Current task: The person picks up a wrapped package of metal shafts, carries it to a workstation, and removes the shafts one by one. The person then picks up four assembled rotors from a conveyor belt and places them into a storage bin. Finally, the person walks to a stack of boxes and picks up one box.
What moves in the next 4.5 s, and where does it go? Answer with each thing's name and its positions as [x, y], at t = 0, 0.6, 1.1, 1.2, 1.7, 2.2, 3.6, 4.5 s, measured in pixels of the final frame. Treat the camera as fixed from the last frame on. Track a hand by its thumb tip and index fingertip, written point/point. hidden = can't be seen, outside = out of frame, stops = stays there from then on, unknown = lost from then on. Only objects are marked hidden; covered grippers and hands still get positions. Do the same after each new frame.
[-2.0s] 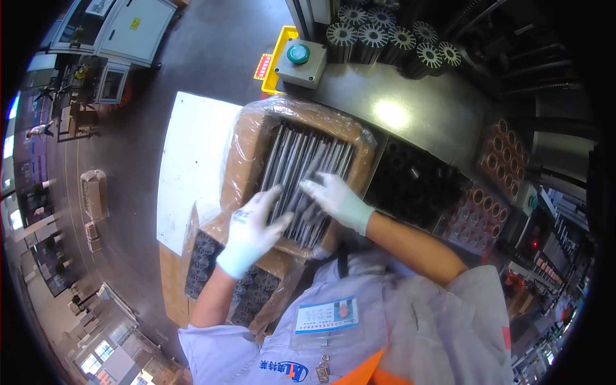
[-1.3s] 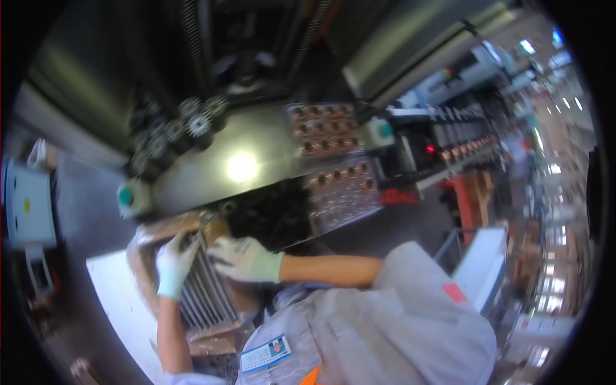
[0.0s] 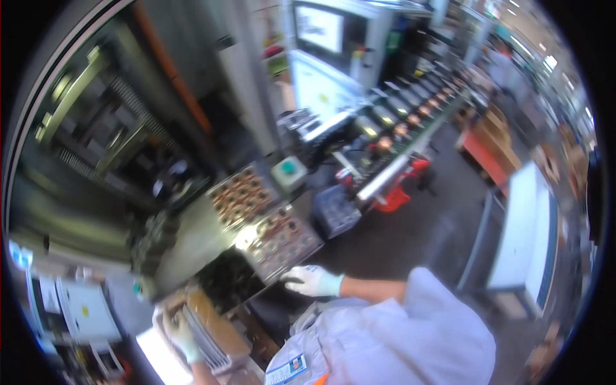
bunch of four rotors: hidden [460, 70] [460, 70] [460, 70] [460, 70] [460, 70] [458, 70] [491, 73]
left hand: [178, 313]/[164, 307] [359, 248]/[356, 217] [453, 232]/[449, 226] [467, 226]/[464, 219] [503, 178]/[496, 171] [492, 97]/[481, 95] [453, 67]/[451, 70] [500, 80]/[492, 78]
right hand: [289, 287]/[285, 278] [351, 262]/[347, 255] [456, 242]/[451, 239] [466, 239]/[462, 236] [497, 214]/[494, 213] [497, 148]/[493, 149] [457, 63]/[456, 67] [496, 72]/[486, 73]

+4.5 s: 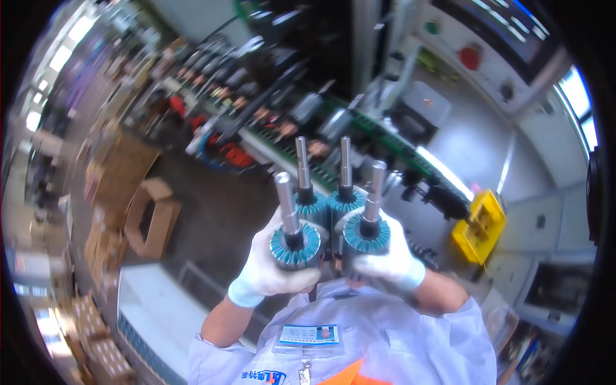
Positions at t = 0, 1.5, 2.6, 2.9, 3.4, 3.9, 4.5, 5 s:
bunch of four rotors: [328, 227] [150, 361] [238, 381] [245, 378] [246, 370] [243, 371] hidden hidden
left hand: [311, 276]/[318, 239] [162, 378]/[163, 367] outside/[236, 381] [246, 381]/[250, 380] [257, 378]/[262, 381] [256, 382]/[250, 380] [183, 352]/[180, 348] [239, 245]/[236, 214]
right hand: [351, 265]/[340, 213] [136, 350]/[147, 353] [235, 383]/[237, 379] [236, 379]/[236, 372] [234, 359]/[228, 354] [229, 363]/[230, 365] [182, 331]/[183, 327] [286, 231]/[285, 223]

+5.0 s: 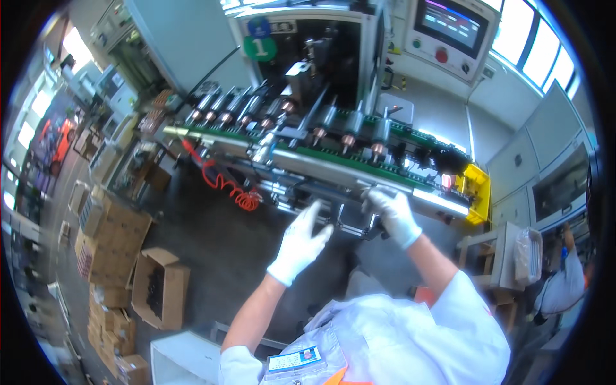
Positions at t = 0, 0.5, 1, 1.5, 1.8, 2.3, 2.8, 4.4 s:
bunch of three rotors: [353, 126] [354, 127] [357, 123] [378, 112] [366, 145] [232, 238] [158, 294] outside
left hand: [329, 229]/[316, 203] [332, 132]/[316, 114] [349, 121]/[345, 124] [367, 119]/[361, 114] [350, 163]/[346, 152] [231, 257]/[224, 237] [180, 301]/[171, 297] outside
right hand: [372, 195]/[365, 194] [378, 130]/[374, 134] [360, 127]/[354, 127] [380, 123]/[374, 118] [372, 159]/[363, 152] [247, 244]/[243, 229] [180, 282]/[182, 283] outside

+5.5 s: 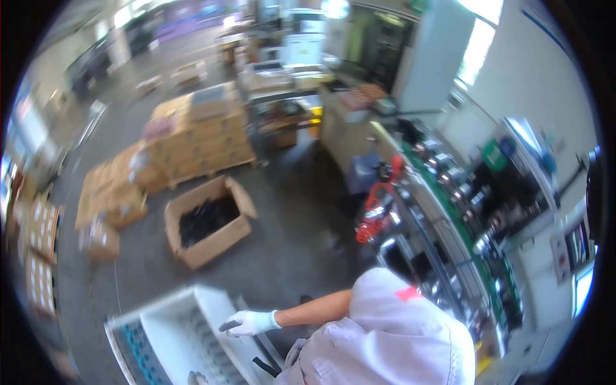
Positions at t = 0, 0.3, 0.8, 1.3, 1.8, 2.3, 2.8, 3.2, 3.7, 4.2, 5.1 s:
left hand: [201, 377]/[194, 374] [262, 273]/[264, 268] [290, 242]/[293, 244] [315, 239]/[320, 238] [363, 277]/[359, 276] [322, 286]/[323, 284] [268, 257]/[266, 255] [238, 255]/[239, 257] [194, 255]/[193, 259] [145, 267]/[146, 271] [79, 280]/[81, 283]
right hand: [230, 334]/[223, 330] [323, 255]/[319, 254] [362, 279]/[359, 280] [378, 302]/[376, 301] [389, 351]/[388, 352] [384, 323]/[384, 323] [367, 280]/[367, 279] [320, 234]/[319, 235] [227, 205]/[228, 207] [195, 208]/[196, 209] [119, 231]/[123, 231]

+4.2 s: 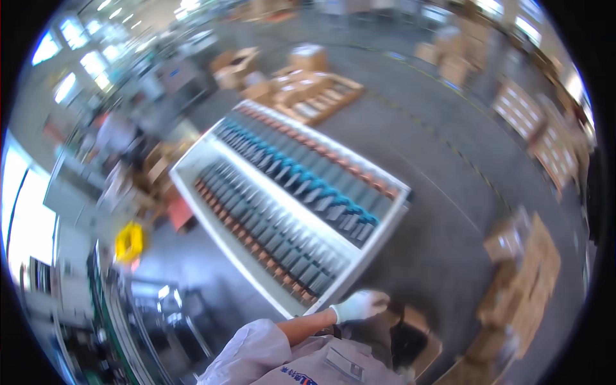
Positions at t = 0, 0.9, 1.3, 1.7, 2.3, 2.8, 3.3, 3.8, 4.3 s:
left hand: [379, 307]/[381, 299] [470, 187]/[467, 186] [494, 161]/[492, 164] [506, 154]/[504, 157] [490, 135]/[488, 137] [530, 148]/[528, 149] [552, 179]/[550, 180] [571, 222]/[570, 223] [575, 268]/[573, 271]
right hand: [394, 364]/[394, 363] [474, 275]/[470, 277] [465, 263]/[460, 266] [485, 230]/[481, 232] [531, 193]/[529, 196] [535, 198]/[532, 201] [559, 211]/[557, 214] [559, 233]/[557, 235] [572, 276]/[569, 279]

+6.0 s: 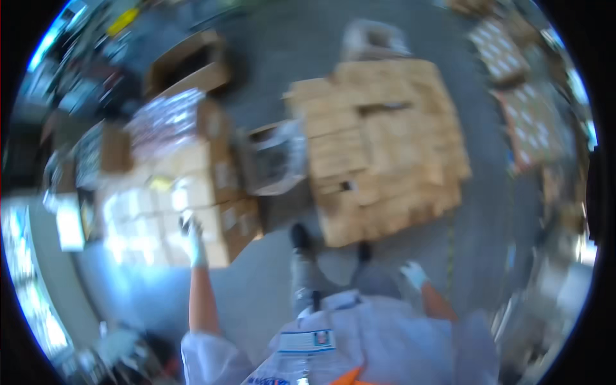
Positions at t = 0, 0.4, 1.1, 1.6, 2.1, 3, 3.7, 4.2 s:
yellow utility knife: [161, 183] [168, 184] [392, 271] [467, 307] [500, 258] [454, 169] [451, 166] [447, 166]
left hand: [199, 220]/[190, 215] [181, 183]/[174, 184] [373, 272]/[373, 263] [467, 272]/[462, 264] [407, 254]/[403, 255] [447, 301]/[445, 303] [465, 265]/[462, 267] [468, 263]/[465, 264]
right hand: [401, 269]/[402, 266] [415, 305]/[414, 302] [413, 276]/[425, 259] [456, 308]/[451, 303] [490, 264]/[486, 256] [453, 175]/[446, 169] [453, 170]/[445, 166] [448, 169]/[439, 167]

